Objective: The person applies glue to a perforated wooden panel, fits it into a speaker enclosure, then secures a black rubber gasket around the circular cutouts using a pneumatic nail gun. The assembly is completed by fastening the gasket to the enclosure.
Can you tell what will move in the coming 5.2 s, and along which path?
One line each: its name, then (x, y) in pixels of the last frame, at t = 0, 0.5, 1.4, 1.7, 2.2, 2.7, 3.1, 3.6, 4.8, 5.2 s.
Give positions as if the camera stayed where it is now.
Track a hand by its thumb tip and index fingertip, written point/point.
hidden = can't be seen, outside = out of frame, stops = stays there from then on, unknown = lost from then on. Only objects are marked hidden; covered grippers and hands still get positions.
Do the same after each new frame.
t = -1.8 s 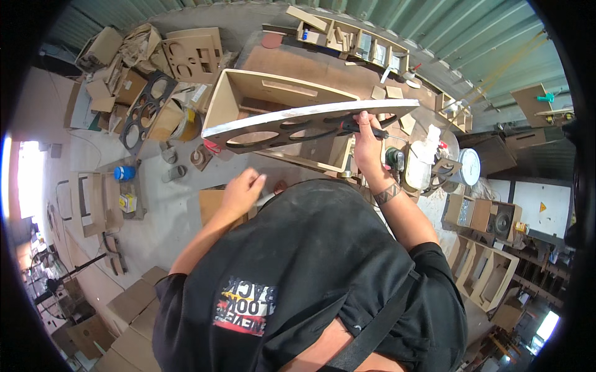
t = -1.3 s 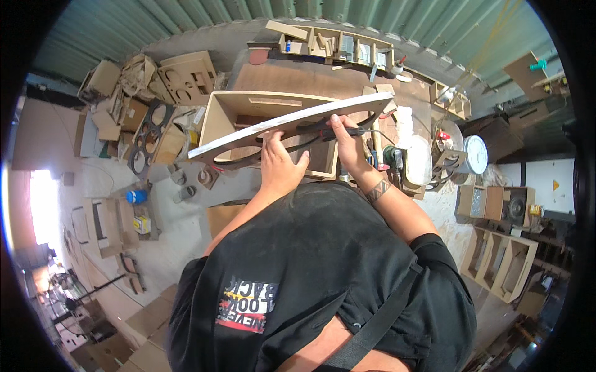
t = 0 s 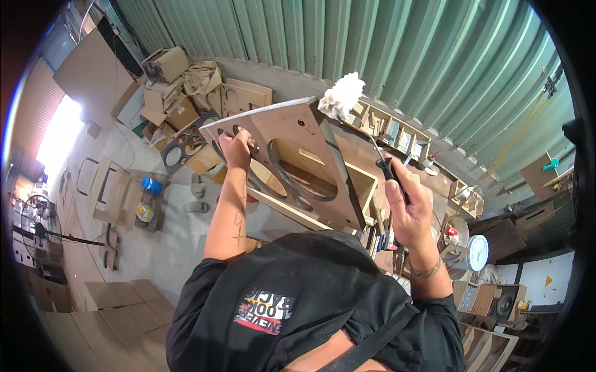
wooden speaker panel with round cutouts: (284, 163) (276, 172) (262, 171) (239, 162) (221, 164) (190, 147) (206, 133) (214, 140) (228, 155) (225, 166)
glue roller with black handle: (361, 126) (343, 149) (343, 183) (339, 199) (336, 203) (362, 189) (308, 166) (264, 171) (271, 188) (290, 207)
left hand: (244, 130)/(247, 137) (232, 142)/(235, 149) (216, 147)/(219, 151) (197, 150)/(198, 149) (187, 155)/(190, 152) (170, 149)/(175, 148) (198, 138)/(208, 136) (222, 146)/(231, 142) (228, 161)/(237, 150) (220, 159)/(226, 164)
right hand: (385, 181)/(388, 157) (370, 197)/(371, 172) (373, 217)/(372, 195) (375, 223)/(372, 199) (373, 220)/(369, 193) (397, 213)/(394, 196) (346, 201)/(347, 177) (310, 196)/(303, 172) (313, 214)/(308, 190) (325, 225)/(319, 205)

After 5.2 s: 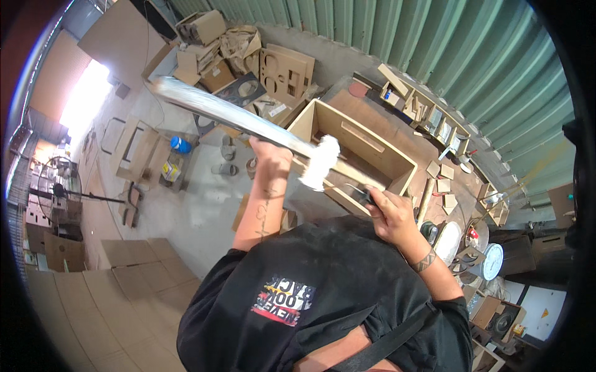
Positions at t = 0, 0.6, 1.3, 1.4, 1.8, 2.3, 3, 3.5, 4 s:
wooden speaker panel with round cutouts: (265, 130) (239, 147) (255, 106) (268, 97) (314, 98) (332, 100) (275, 76) (273, 75) (276, 89)
glue roller with black handle: (335, 181) (370, 193) (442, 171) (451, 174) (459, 150) (451, 129) (366, 131) (324, 101) (330, 114)
left hand: (261, 123)/(267, 129) (230, 119)/(233, 133) (238, 109)/(239, 112) (252, 104)/(255, 104) (283, 107)/(293, 103) (323, 109)/(339, 118) (250, 72)/(277, 75) (253, 83)/(285, 88) (257, 98)/(281, 109)
right hand: (368, 205)/(367, 184) (392, 211)/(393, 194) (408, 188)/(406, 199) (402, 173)/(398, 188) (405, 143)/(411, 131) (391, 152)/(397, 138) (383, 180)/(366, 195) (355, 156)/(350, 174) (363, 160)/(356, 184)

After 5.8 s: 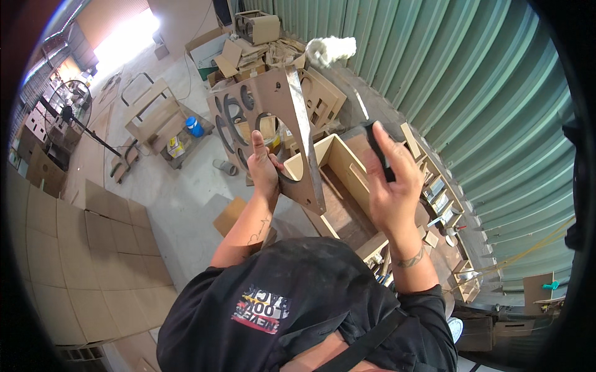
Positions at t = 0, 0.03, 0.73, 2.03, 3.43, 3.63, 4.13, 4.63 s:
wooden speaker panel with round cutouts: (270, 126) (270, 125) (256, 127) (272, 94) (394, 146) (384, 152) (358, 165) (358, 196)
glue roller with black handle: (350, 86) (344, 90) (313, 152) (362, 209) hidden hidden (403, 314) (403, 314)
left hand: (253, 133)/(270, 155) (253, 132)/(270, 154) (243, 128)/(258, 149) (248, 90)/(261, 98) (379, 171)/(362, 148) (378, 166)/(362, 139) (324, 158)/(337, 143) (343, 175)/(345, 165)
right hand: (366, 155)/(370, 128) (366, 157)/(369, 131) (339, 201)/(338, 178) (360, 249)/(364, 234) (408, 233)/(412, 226) (424, 173)/(429, 162) (369, 189)/(392, 193) (371, 210)/(376, 227)

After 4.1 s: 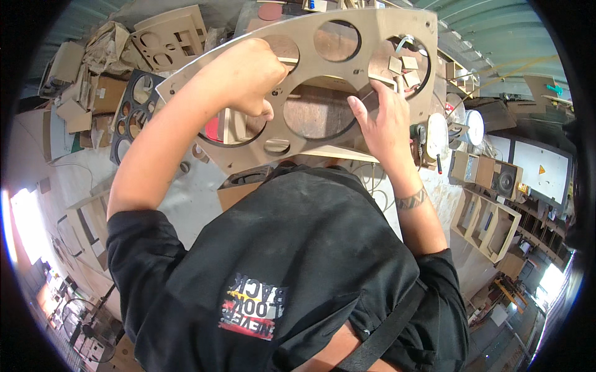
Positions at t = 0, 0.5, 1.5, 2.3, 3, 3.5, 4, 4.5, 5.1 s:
wooden speaker panel with round cutouts: (312, 84) (333, 107) (306, 124) (308, 121) (306, 120) (303, 124) (304, 124) (302, 126) (300, 127)
left hand: (264, 114)/(260, 83) (300, 104)/(288, 88) (288, 112)/(276, 126) (287, 108)/(280, 122) (289, 110)/(277, 119) (287, 119)/(275, 120) (251, 150)/(258, 132) (250, 139)/(255, 134) (252, 145)/(255, 136)
right hand: (351, 102)/(378, 83) (358, 108)/(375, 118) (328, 117)/(336, 135) (324, 114)/(331, 124) (321, 115)/(328, 128) (318, 118)/(324, 124) (350, 156)/(350, 145) (347, 157)/(345, 147) (343, 151)/(341, 144)

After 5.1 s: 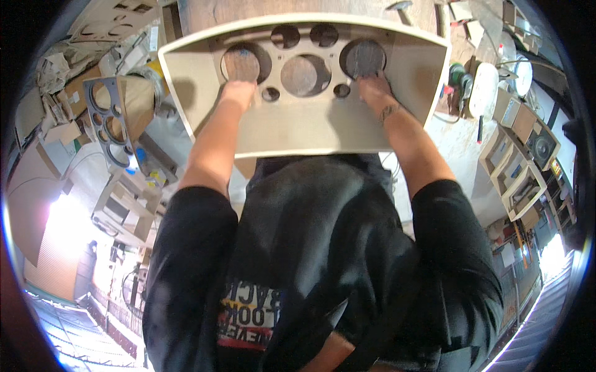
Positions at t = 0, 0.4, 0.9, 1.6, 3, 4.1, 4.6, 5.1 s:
left hand: (246, 101)/(249, 88) (232, 42)/(245, 46) (233, 43)/(242, 37) (229, 44)/(242, 38) (239, 93)/(245, 88) (227, 42)/(237, 35) (230, 38)/(243, 33) (247, 39)/(257, 42)
right hand: (364, 94)/(361, 82) (355, 38)/(353, 41) (374, 35)/(365, 33) (359, 36)/(356, 39) (365, 92)/(360, 79) (358, 39)/(357, 38) (356, 30)/(353, 28) (360, 49)/(348, 54)

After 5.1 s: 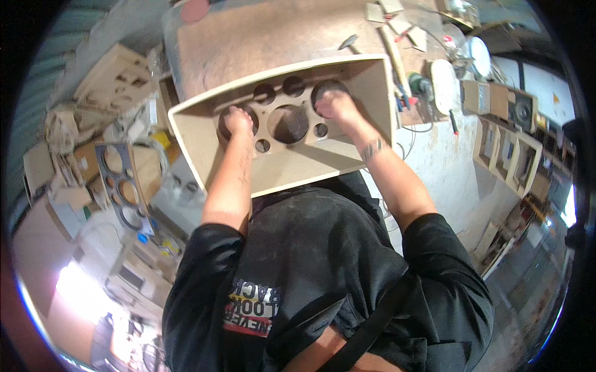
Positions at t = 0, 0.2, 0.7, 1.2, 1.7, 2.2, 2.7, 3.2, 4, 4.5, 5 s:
wooden speaker panel with round cutouts: (285, 114) (285, 114) (285, 114) (284, 113) (190, 144) (159, 117) hidden hidden (266, 92) (237, 112) (213, 139)
wooden speaker enclosure box: (285, 124) (285, 124) (304, 118) (302, 121) (281, 151) (225, 157) (207, 179) (191, 188) (230, 129) (214, 139) (205, 170)
left hand: (234, 105)/(243, 106) (319, 106)/(319, 112) (375, 109)/(352, 111) (362, 109)/(348, 109) (294, 151)/(284, 134) (227, 182)/(224, 153) (154, 208)/(141, 209) (107, 220)/(121, 212) (100, 141)/(114, 140) (98, 154)/(111, 151) (138, 242)/(123, 217)
right hand: (325, 91)/(318, 98) (367, 142)/(367, 131) (404, 179)/(406, 174) (417, 154)/(418, 149) (371, 107)/(369, 101) (314, 84)/(297, 95) (273, 86)/(254, 91) (250, 116)/(227, 121) (225, 226)/(203, 185) (318, 91)/(330, 86) (310, 88)/(311, 93)

